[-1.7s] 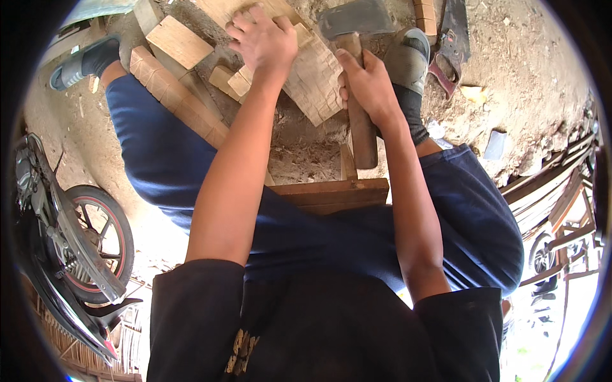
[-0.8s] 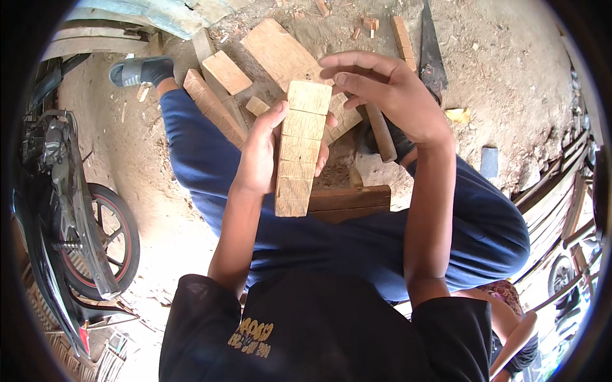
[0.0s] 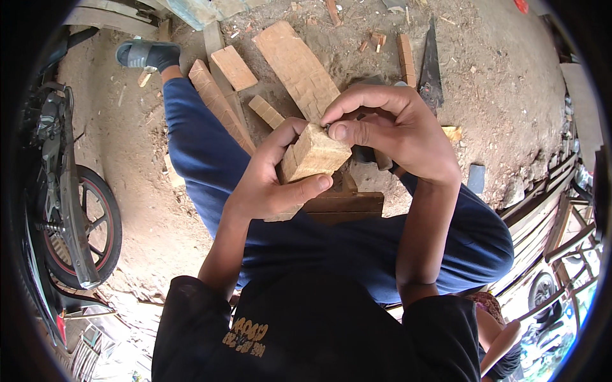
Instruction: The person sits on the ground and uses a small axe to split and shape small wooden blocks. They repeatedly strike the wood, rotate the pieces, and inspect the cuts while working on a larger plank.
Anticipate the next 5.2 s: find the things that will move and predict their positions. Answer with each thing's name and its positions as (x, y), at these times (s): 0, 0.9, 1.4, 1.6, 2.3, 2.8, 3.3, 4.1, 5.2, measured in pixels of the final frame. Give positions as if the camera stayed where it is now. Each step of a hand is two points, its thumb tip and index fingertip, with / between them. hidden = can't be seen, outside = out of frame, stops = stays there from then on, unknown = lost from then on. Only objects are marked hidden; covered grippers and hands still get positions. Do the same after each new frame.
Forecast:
small axe with wooden handle: (382, 156) (367, 113) (357, 123) (366, 113) (366, 105) (369, 102) (359, 110) (373, 123) (406, 84)
pale wooden block with saw cuts: (308, 166) (302, 97) (297, 102) (294, 103) (292, 103) (291, 102) (292, 101) (297, 96) (344, 85)
left hand: (327, 182)/(320, 141) (321, 75)/(309, 71) (313, 71)/(294, 61) (314, 70)/(296, 59) (308, 71)/(293, 58) (306, 71)/(292, 58) (306, 71)/(291, 59) (304, 83)/(299, 77) (350, 91)/(348, 79)
right hand: (332, 135)/(323, 123) (352, 99)/(351, 107) (350, 106)/(349, 116) (355, 102)/(354, 111) (355, 94)/(358, 105) (356, 90)/(358, 103) (349, 96)/(355, 105) (364, 106)/(362, 116) (388, 86)/(397, 78)

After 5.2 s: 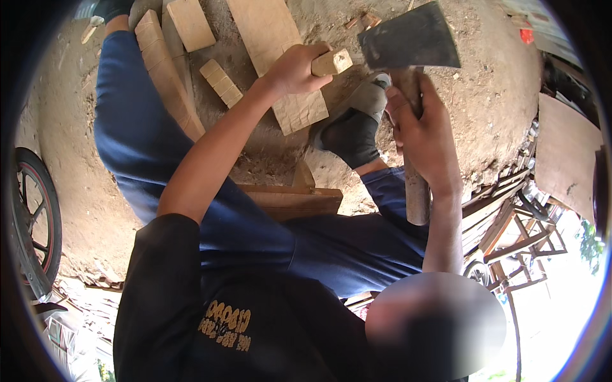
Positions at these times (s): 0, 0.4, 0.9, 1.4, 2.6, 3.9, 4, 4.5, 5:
small axe with wooden handle: (409, 95) (415, 97) (417, 84) (406, 95) (384, 100) (441, 89) (361, 98) (357, 167) (313, 176)
pale wooden block with saw cuts: (323, 65) (323, 69) (323, 68) (325, 68) (322, 64) (310, 63) (311, 66) (305, 61) (339, 170)
left hand: (328, 73)/(329, 59) (327, 77)/(331, 61) (331, 80)/(331, 62) (331, 85)/(332, 66) (326, 74)/(327, 58) (320, 73)/(319, 60) (321, 72)/(320, 58) (324, 45)/(322, 46) (392, 77)/(397, 90)
right hand: (389, 93)/(398, 83) (390, 91)/(397, 84) (391, 85)/(398, 78) (387, 93)/(395, 85) (369, 89)/(371, 100) (401, 57)/(387, 65) (356, 83)/(361, 87) (342, 155)/(345, 161) (299, 172)/(299, 170)

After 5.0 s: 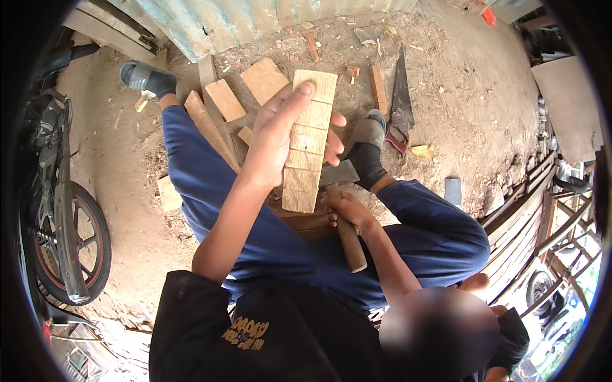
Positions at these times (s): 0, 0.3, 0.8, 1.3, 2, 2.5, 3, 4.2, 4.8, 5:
small axe with wooden handle: (338, 205) (336, 219) (338, 220) (337, 219) (318, 218) (309, 201) stops
pale wooden block with saw cuts: (308, 141) (315, 157) (318, 159) (320, 155) (311, 167) (239, 156) hidden (272, 139) (287, 137) (296, 144)
left hand: (303, 84)/(327, 94) (334, 120)/(334, 109) (335, 132)/(338, 111) (322, 133)/(333, 119) (327, 189)/(326, 133) (241, 136)/(244, 134) (278, 173)/(271, 174) (277, 147)/(274, 118) (306, 157)/(287, 109) (322, 162)/(304, 111)
right hand: (323, 201)/(324, 201) (316, 209)/(318, 210) (318, 207)/(319, 208) (318, 206)/(320, 206) (303, 209)/(302, 214) (373, 249)/(356, 232) (434, 219)/(429, 217) (398, 186)/(399, 187) (440, 190)/(438, 190) (484, 194)/(480, 189)

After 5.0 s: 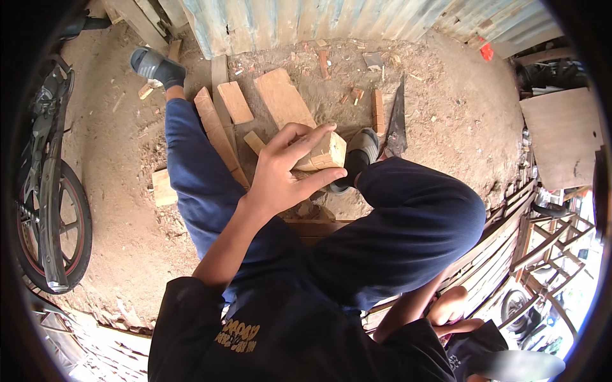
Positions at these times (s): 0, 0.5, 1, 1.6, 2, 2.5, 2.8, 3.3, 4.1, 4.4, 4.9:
pale wooden block with saw cuts: (320, 153) (342, 177) (331, 178) (322, 186) (308, 138) (297, 128) (297, 130) (296, 127) (298, 145) (291, 130) (280, 123)
small metal nail: hidden (473, 218) (372, 181) (352, 185) (330, 136) (316, 122) (316, 128) (313, 128) (338, 126) (328, 131) (305, 118)
left hand: (340, 172)/(332, 126) (365, 199)/(352, 147) (340, 205)/(345, 149) (325, 211)/(332, 159) (310, 153)/(317, 121) (304, 134)/(303, 117) (300, 135)/(306, 121) (301, 133)/(306, 118) (300, 152)/(305, 138) (297, 135)/(295, 121) (290, 127)/(283, 117)
right hand: (464, 210)/(460, 206) (483, 220)/(490, 203) (381, 187)/(390, 177) (353, 193)/(360, 180) (332, 137)/(334, 131) (310, 123)/(310, 120) (311, 125)/(312, 126) (310, 127)/(309, 128) (332, 120)/(331, 120) (321, 126)/(321, 128) (302, 116)/(301, 116)

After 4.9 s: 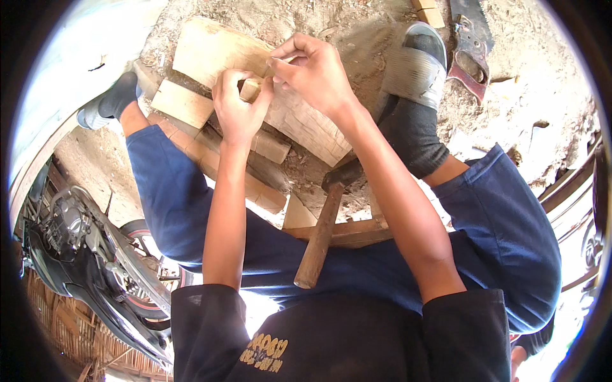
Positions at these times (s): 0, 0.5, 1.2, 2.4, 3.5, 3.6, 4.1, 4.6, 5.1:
pale wooden block with saw cuts: (251, 90) (260, 87) (259, 90) (246, 92) (237, 95) (238, 97) (247, 125) (248, 92) (244, 86)
small metal nail: (281, 60) (276, 70) (268, 73) (256, 73) (203, 67) (209, 73) (227, 87) (248, 106) (225, 91)
left hand: (273, 80)/(250, 76) (277, 82)/(258, 63) (273, 86)/(263, 70) (257, 76)/(251, 73) (201, 80)/(204, 66) (206, 85)/(210, 70) (248, 93)/(245, 86) (277, 90)/(233, 77) (261, 76)/(223, 59)
right hand: (273, 63)/(275, 60) (274, 73)/(275, 71) (275, 77)/(274, 71) (336, 186)/(371, 210) (331, 190)/(335, 191) (331, 189)/(335, 190) (233, 137)/(222, 109) (262, 113)/(249, 101) (237, 96)/(225, 83)

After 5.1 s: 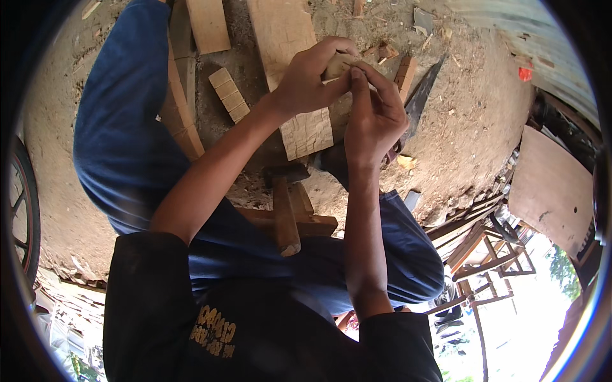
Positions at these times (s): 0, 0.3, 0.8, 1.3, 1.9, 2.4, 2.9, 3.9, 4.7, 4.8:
small axe with wooden handle: (282, 202) (282, 202) (282, 202) (282, 202) (282, 202) (282, 202) (282, 202) (323, 219) (375, 113) (379, 113)
pale wooden block with saw cuts: (337, 68) (339, 66) (338, 68) (333, 64) (330, 62) (328, 65) (322, 59) (325, 64) (326, 63) (331, 67)
small metal nail: (349, 64) (351, 63) (353, 60) (343, 56) (345, 50) (343, 49) (339, 42) (346, 49) (341, 47) (346, 52)
left hand: (356, 75)/(352, 48) (350, 71)/(345, 45) (357, 78)/(346, 51) (349, 67)/(341, 47) (343, 52)/(346, 40) (345, 52)/(344, 46) (338, 46)/(333, 43) (341, 50)/(335, 47) (343, 52)/(339, 48) (347, 55)/(344, 51)
right hand: (355, 74)/(358, 63) (359, 71)/(360, 61) (362, 67)/(364, 58) (355, 64)/(353, 55) (358, 55)/(354, 47) (353, 53)/(350, 45) (344, 119)/(357, 111) (308, 215)/(308, 219) (356, 107)/(372, 97) (357, 109)/(373, 98)

